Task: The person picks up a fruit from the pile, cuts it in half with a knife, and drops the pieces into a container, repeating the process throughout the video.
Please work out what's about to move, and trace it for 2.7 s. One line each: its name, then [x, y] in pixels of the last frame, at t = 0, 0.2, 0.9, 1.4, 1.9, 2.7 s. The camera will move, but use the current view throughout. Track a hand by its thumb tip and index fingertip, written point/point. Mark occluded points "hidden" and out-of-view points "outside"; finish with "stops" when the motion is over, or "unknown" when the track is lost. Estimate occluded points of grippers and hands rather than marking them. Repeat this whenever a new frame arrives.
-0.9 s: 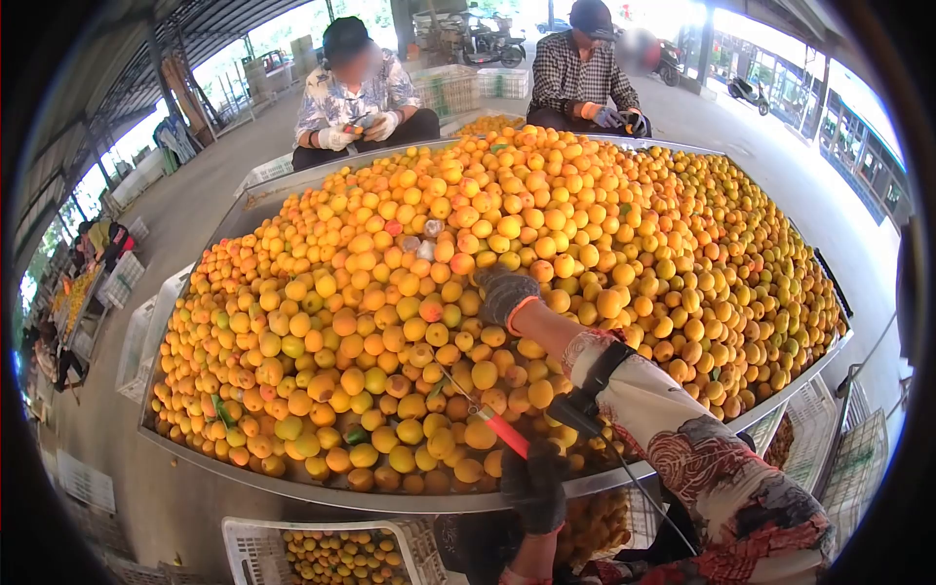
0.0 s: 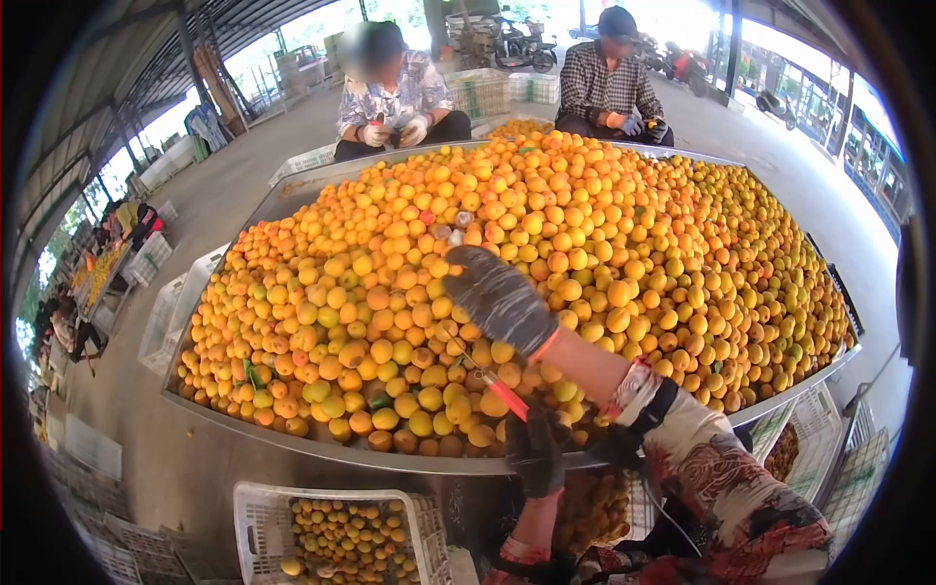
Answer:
right hand: [452, 290]/[454, 261] [544, 274]/[542, 258] [597, 291]/[594, 285] [568, 299]/[562, 270] [568, 307]/[567, 277] [566, 300]/[570, 283]

